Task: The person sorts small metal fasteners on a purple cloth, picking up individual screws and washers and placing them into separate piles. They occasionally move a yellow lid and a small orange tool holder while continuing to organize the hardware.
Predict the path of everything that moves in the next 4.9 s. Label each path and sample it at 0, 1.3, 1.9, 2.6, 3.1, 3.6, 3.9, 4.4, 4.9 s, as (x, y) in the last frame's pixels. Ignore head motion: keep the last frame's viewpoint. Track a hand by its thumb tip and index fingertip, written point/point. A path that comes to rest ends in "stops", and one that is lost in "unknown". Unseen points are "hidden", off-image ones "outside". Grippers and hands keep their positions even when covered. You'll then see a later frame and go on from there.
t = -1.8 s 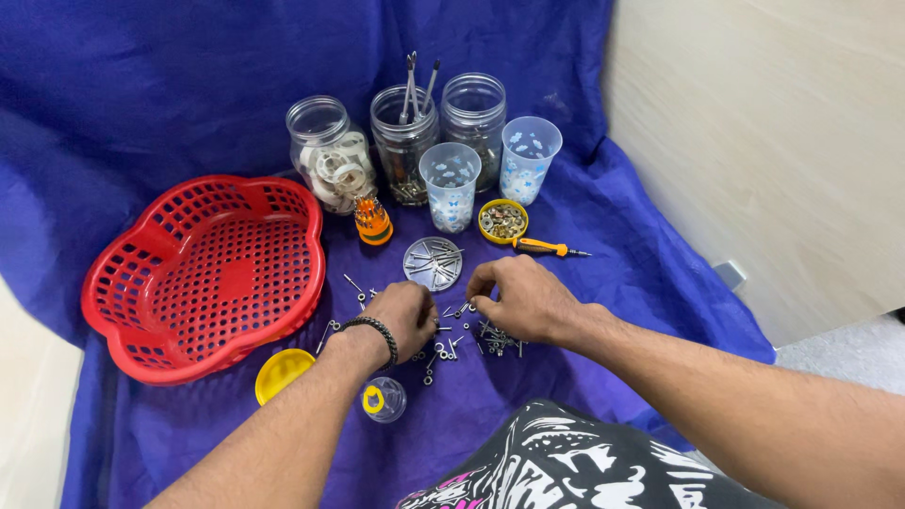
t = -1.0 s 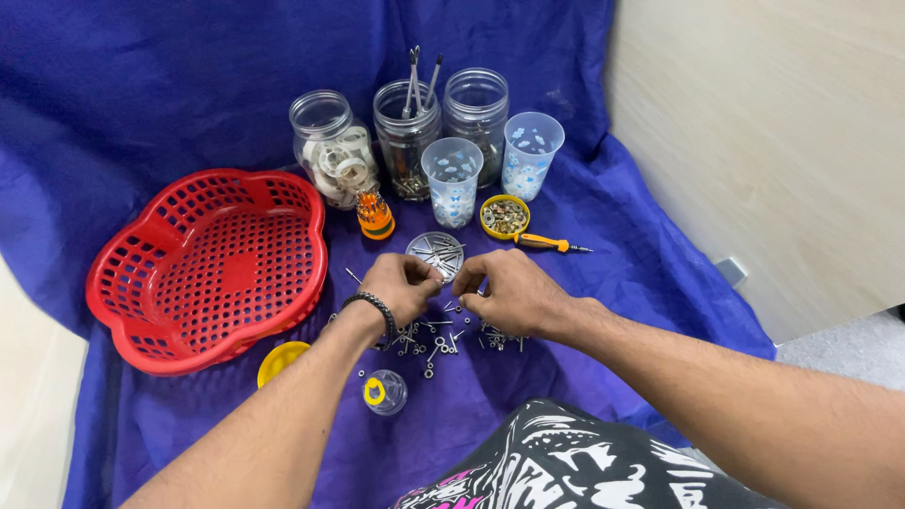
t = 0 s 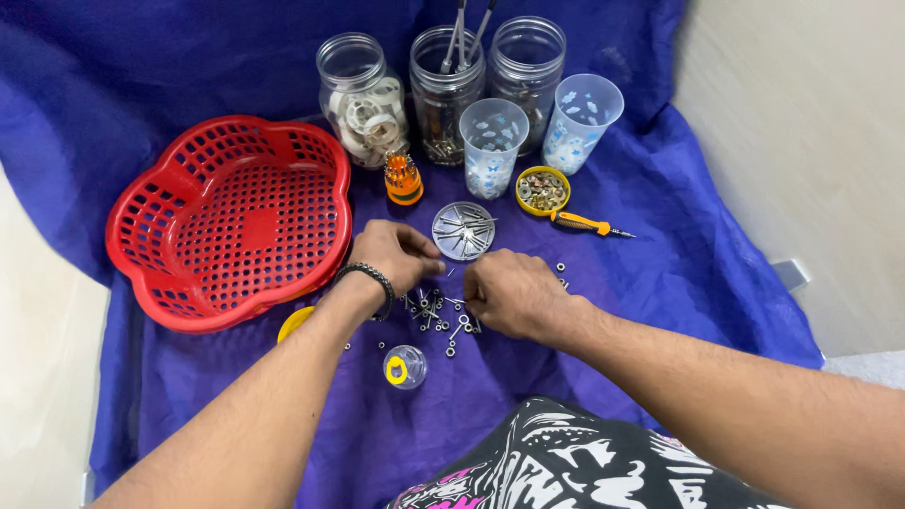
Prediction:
left hand: (441, 270)/(431, 257) (433, 315)/(422, 302) (436, 308)/(423, 305) (452, 232)/(434, 231) (451, 282)/(446, 274) (451, 277)/(443, 274) (459, 284)/(447, 270) (453, 228)/(445, 228) (447, 227)/(446, 221)
right hand: (477, 305)/(476, 300) (465, 305)/(465, 295) (473, 299)/(479, 296) (485, 253)/(490, 245) (480, 280)/(477, 272) (489, 292)/(493, 283) (490, 295)/(497, 279) (482, 270)/(493, 261) (485, 224)/(488, 207)

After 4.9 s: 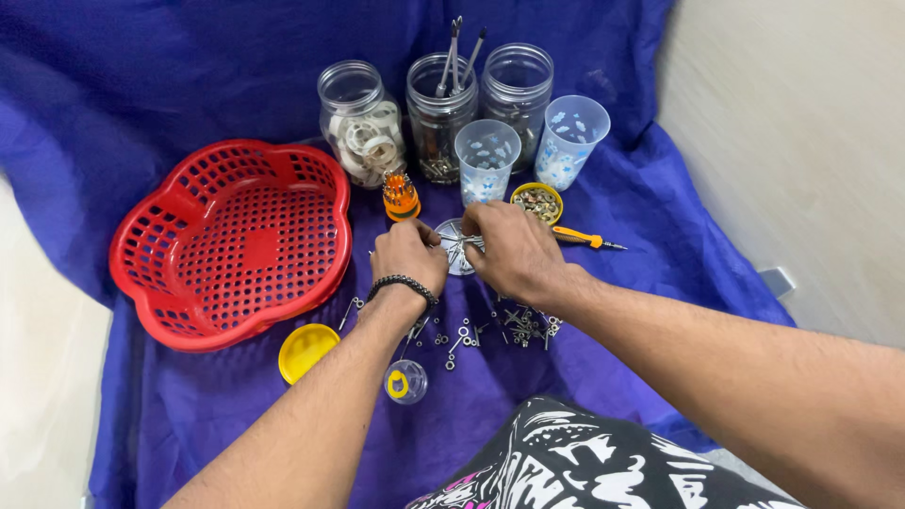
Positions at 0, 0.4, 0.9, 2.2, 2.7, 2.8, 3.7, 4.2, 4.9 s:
left hand: (434, 249)/(433, 243) (471, 315)/(467, 303) (477, 331)/(475, 309) (498, 292)/(466, 287) (484, 281)/(460, 282) (490, 273)/(482, 291) (440, 244)/(423, 234) (468, 314)/(449, 300) (475, 291)/(482, 287)
right hand: (471, 246)/(473, 230) (511, 295)/(500, 279) (523, 302)/(521, 293) (517, 287)/(523, 283) (522, 272)/(526, 269) (523, 272)/(526, 268) (497, 246)/(498, 249) (524, 264)/(519, 254) (532, 306)/(533, 295)

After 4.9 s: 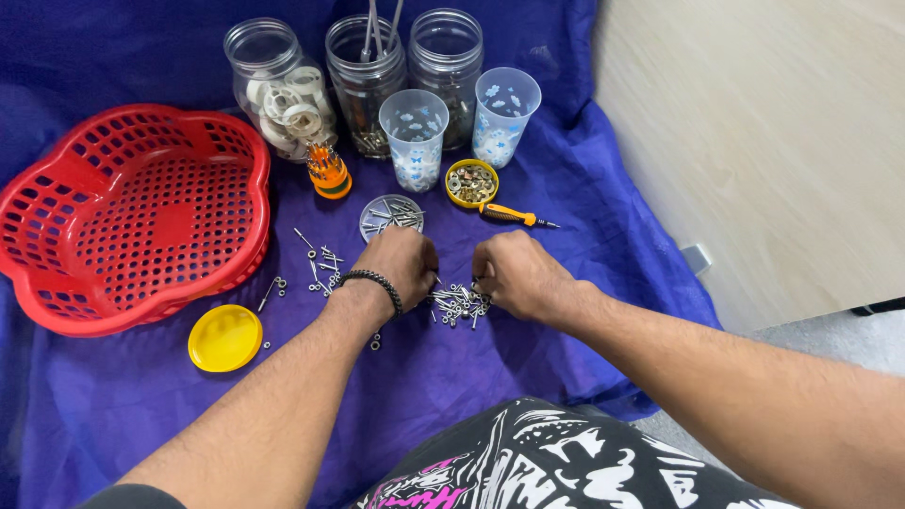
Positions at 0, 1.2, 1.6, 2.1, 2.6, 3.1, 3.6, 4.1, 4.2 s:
left hand: (426, 273)/(434, 269) (426, 288)/(424, 278) (429, 274)/(425, 269) (429, 253)/(423, 264) (410, 241)/(410, 246) (390, 211)/(377, 214) (387, 229)/(389, 222) (441, 306)/(438, 283) (433, 299)/(435, 284)
right hand: (483, 288)/(485, 277) (488, 276)/(482, 265) (460, 266)/(452, 254) (434, 264)/(433, 252) (451, 252)/(453, 243) (432, 227)/(431, 218) (428, 223)/(424, 210) (480, 284)/(478, 271) (474, 300)/(479, 287)

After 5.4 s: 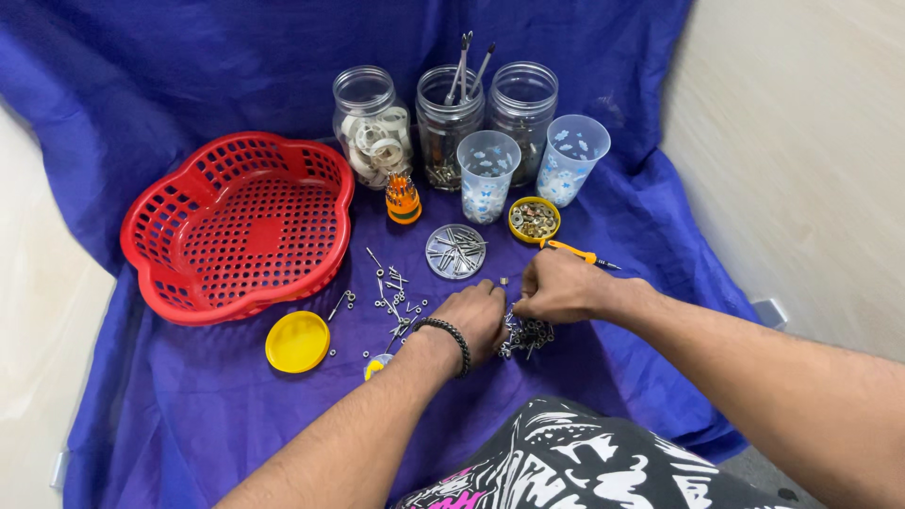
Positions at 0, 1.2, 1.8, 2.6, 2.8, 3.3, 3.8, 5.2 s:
small silver screw: hidden (509, 254) (478, 248) hidden hidden hidden hidden hidden
left hand: (500, 326)/(494, 302) (469, 262)/(471, 266) (446, 251)/(452, 252) (501, 330)/(499, 310) (506, 326)/(497, 299) (498, 325)/(498, 307) (511, 341)/(504, 319) (482, 325)/(486, 318)
right hand: (524, 309)/(540, 308) (520, 250)/(517, 257) (483, 249)/(484, 245) (542, 303)/(538, 299) (527, 316)/(530, 310) (525, 318)/(522, 308) (548, 323)/(538, 313) (529, 309)/(520, 300)

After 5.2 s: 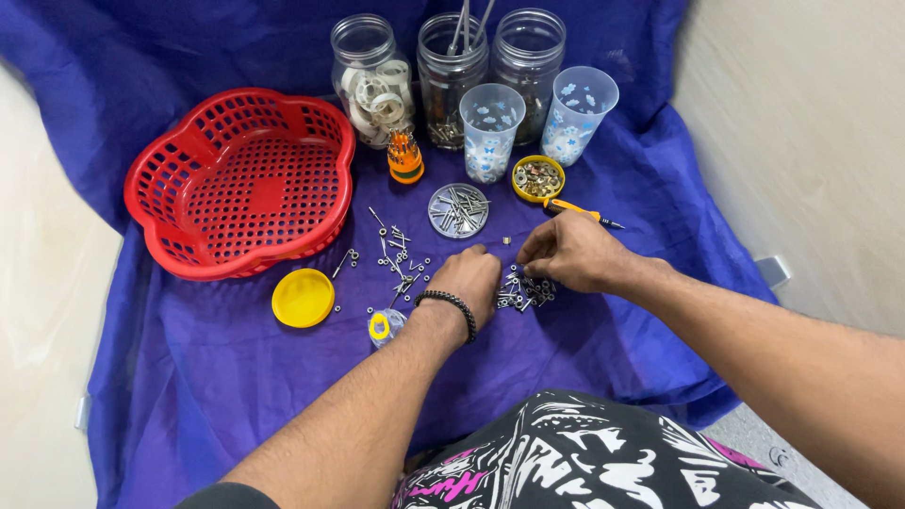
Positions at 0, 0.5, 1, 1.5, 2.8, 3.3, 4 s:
left hand: (483, 288)/(488, 281) (490, 293)/(494, 284) (494, 306)/(492, 298) (486, 302)/(489, 296) (504, 229)/(508, 234) (448, 191)/(455, 188) (516, 263)/(512, 249)
right hand: (531, 272)/(523, 263) (521, 276)/(512, 274) (527, 283)/(524, 276) (536, 281)/(528, 272) (508, 232)/(518, 235) (476, 189)/(469, 184) (560, 250)/(547, 241)

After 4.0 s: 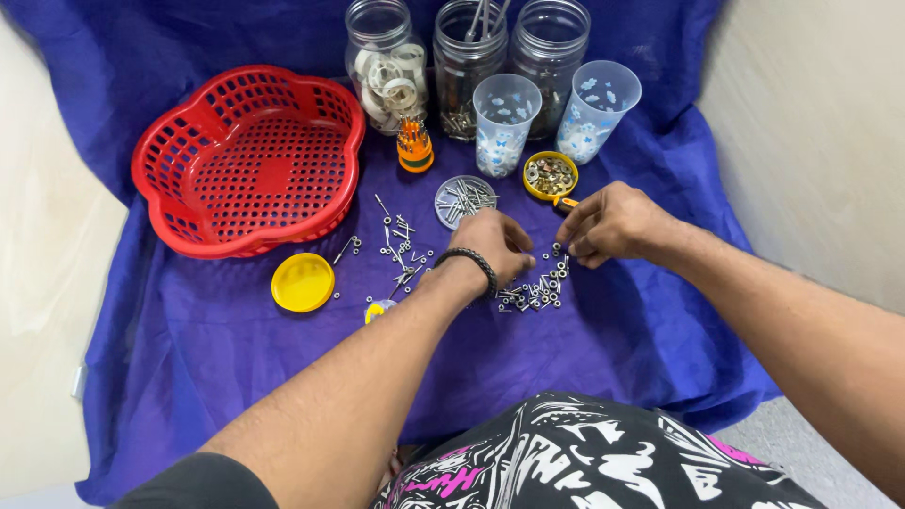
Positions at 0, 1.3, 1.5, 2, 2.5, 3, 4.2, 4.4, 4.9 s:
orange screwdriver bit holder: (413, 146) (413, 146) (413, 146) (413, 146) (413, 146) (413, 146) (403, 132) stops
thin metal screwdriver bit: hidden hidden (567, 259) (542, 240) (517, 219) hidden hidden hidden hidden
left hand: (529, 263)/(525, 247) (540, 287)/(536, 279) (535, 281)/(534, 276) (524, 263)/(523, 258) (465, 204)/(465, 193) (428, 193)/(416, 184) (425, 181)/(404, 155) stops
right hand: (575, 251)/(562, 241) (570, 263)/(564, 256) (574, 244)/(573, 234) (568, 210)/(567, 205) (527, 214)/(523, 214) (455, 163)/(458, 162) (428, 163)/(436, 157) stops

